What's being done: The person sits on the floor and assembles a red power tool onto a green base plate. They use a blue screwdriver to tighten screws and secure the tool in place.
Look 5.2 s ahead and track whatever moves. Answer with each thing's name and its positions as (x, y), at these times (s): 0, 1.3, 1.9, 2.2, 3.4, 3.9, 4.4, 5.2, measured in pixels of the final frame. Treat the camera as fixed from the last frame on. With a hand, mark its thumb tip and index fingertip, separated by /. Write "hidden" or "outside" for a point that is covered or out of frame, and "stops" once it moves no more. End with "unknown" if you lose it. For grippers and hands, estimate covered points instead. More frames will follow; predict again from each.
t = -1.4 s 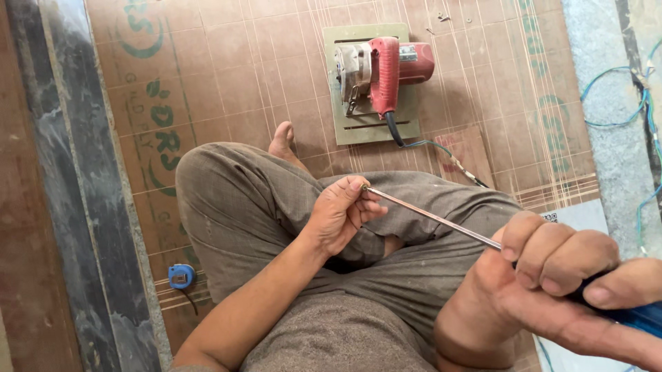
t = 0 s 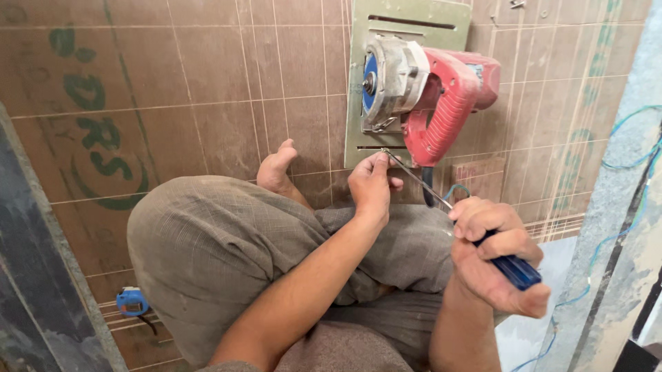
blue-handled screwdriver: (471, 225) (469, 193) (470, 194) (466, 192) (456, 191) (464, 188) (456, 186) (461, 170)
left hand: (382, 154)/(391, 156) (390, 160)/(395, 157) (388, 159)/(375, 153) (383, 153)/(378, 144) (429, 181)/(427, 154) (509, 180)/(497, 168) (499, 191)/(497, 178) (505, 169)/(488, 161)
right hand: (554, 296)/(483, 256) (574, 248)/(489, 226) (574, 247)/(491, 226) (573, 247)/(489, 223) (534, 230)/(490, 195) (543, 229)/(500, 183) (462, 202)/(450, 160) (455, 205)/(492, 171)

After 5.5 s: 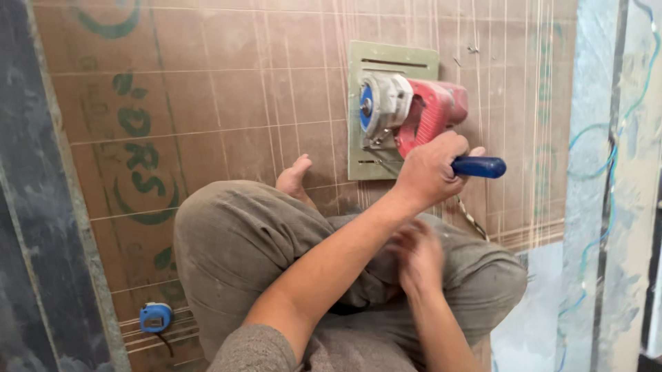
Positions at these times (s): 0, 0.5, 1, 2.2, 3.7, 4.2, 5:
blue-handled screwdriver: (445, 165) (451, 180) (454, 180) (453, 181) (441, 168) (434, 173) (448, 170)
left hand: (481, 155)/(459, 160) (487, 168)/(463, 171) (488, 168)/(465, 172) (485, 160)/(462, 174) (363, 148)/(358, 144) (361, 155)/(354, 152) (363, 158)/(352, 155)
right hand: (426, 212)/(420, 206) (382, 163)/(373, 167) (390, 168)/(379, 167) (378, 63)/(375, 51) (471, 172)/(460, 168) (457, 176)/(457, 166) (463, 181)/(470, 170)

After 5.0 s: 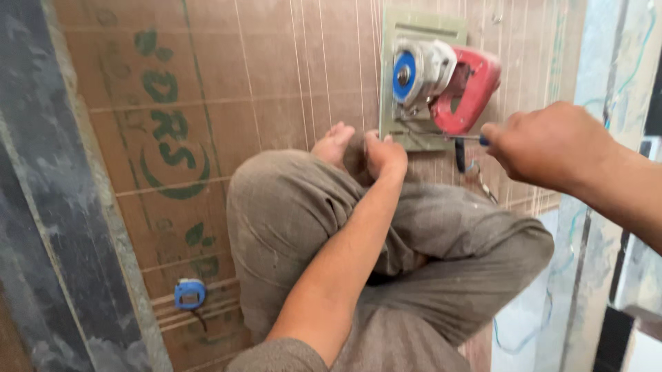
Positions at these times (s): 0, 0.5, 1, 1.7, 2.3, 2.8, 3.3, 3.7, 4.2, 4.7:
blue-handled screwdriver: (483, 139) (482, 149) (484, 148) (486, 152) (485, 150) (495, 149) (496, 148) (492, 154) (491, 153) (485, 147)
left hand: (387, 130)/(375, 126) (478, 144)/(469, 136) (473, 139)/(461, 137) (480, 141)/(464, 142) (478, 141)/(465, 141) (485, 151)/(479, 142) (483, 144)/(473, 139) (494, 157)/(489, 142) (488, 148)/(478, 138) (477, 145)/(471, 130)
right hand: (500, 150)/(505, 139) (502, 167)/(499, 144) (500, 158)/(509, 142) (512, 168)/(493, 145) (511, 163)/(510, 148) (512, 165)/(499, 144) (518, 163)/(496, 140) (505, 161)/(509, 146) (494, 151)/(507, 148) (503, 150)/(518, 151)

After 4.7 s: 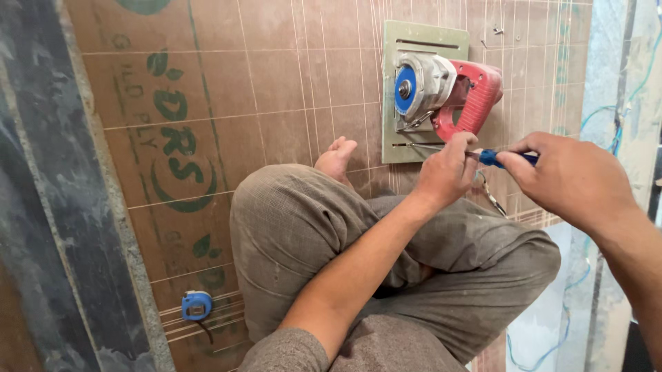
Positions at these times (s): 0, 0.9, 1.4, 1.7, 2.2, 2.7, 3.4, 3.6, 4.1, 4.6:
blue-handled screwdriver: (486, 157) (476, 144) (486, 147) (481, 152) (492, 153) (535, 160) (548, 174) (549, 177) (558, 186) (614, 203)
small metal screw: (408, 144) (401, 138) (397, 135) (394, 136) (392, 136) (391, 136) (386, 135) (370, 136) (383, 143) (377, 141)
left hand: (479, 155)/(473, 140) (428, 144)/(428, 126) (403, 139)/(400, 130) (396, 138)/(395, 132) (393, 139)/(392, 132) (392, 139)/(390, 135) (386, 136)/(382, 137) (376, 135)/(371, 136) (384, 146)/(380, 139) (382, 143)/(378, 141)
right hand: (503, 160)/(520, 161) (497, 151)/(517, 129) (498, 155)/(513, 134) (493, 160)/(508, 138) (499, 155)/(519, 139) (596, 167)/(616, 153) (630, 177)/(655, 166) (642, 184)/outside (652, 185)/outside outside

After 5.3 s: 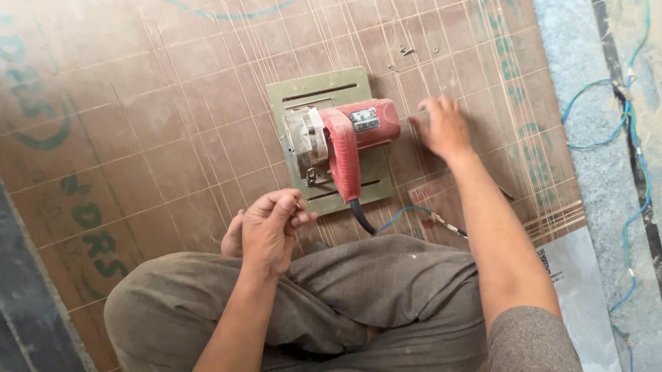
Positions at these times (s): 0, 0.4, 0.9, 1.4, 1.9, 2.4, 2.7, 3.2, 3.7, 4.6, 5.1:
blue-handled screwdriver: (493, 179) (461, 159) stops
small metal screw: (297, 204) (304, 219) (323, 187) (344, 199) (347, 213) (384, 163) (410, 130) (458, 65) stops
small metal screw: (393, 68) (391, 70) (405, 179) (343, 247) (359, 250) (472, 196) (432, 206) (376, 250) (341, 262) (332, 255) (328, 227)
left hand: (285, 197)/(295, 196) (290, 203)/(301, 206) (304, 189)/(317, 193) (334, 206)/(341, 216) (344, 219)/(345, 227) (460, 128)/(437, 122) (423, 191)/(422, 203) (312, 223)/(325, 221) (335, 244)/(347, 246) (324, 237)/(339, 234) (318, 209)/(321, 197)
right hand: (408, 115)/(419, 101) (387, 68)/(392, 63) (422, 158)/(420, 151) (342, 236)/(345, 226) (355, 238)/(360, 235) (454, 192)/(456, 181) (418, 202)/(421, 189) (378, 243)/(375, 225) (348, 252)/(352, 232) (345, 254)/(340, 243) (341, 227)/(340, 219)

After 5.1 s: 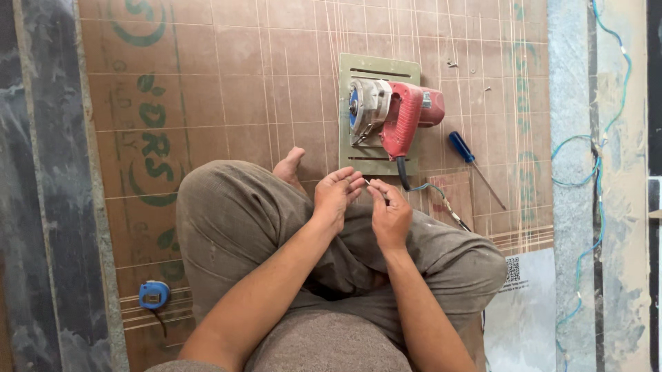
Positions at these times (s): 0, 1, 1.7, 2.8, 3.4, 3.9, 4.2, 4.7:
small metal screw: (366, 182) (370, 175) (366, 164) (368, 161) stops
left hand: (350, 173)/(353, 166) (366, 166)/(373, 162) (363, 178)/(358, 176) (363, 176)/(358, 175) (363, 185)/(352, 180) (360, 177)/(333, 146) stops
right hand: (372, 188)/(373, 181) (371, 164)/(373, 161) (370, 160)/(372, 159) (357, 156)/(372, 153) (366, 164)/(370, 157) (381, 179)/(414, 142) (381, 176)/(412, 133) (382, 174)/(410, 134)

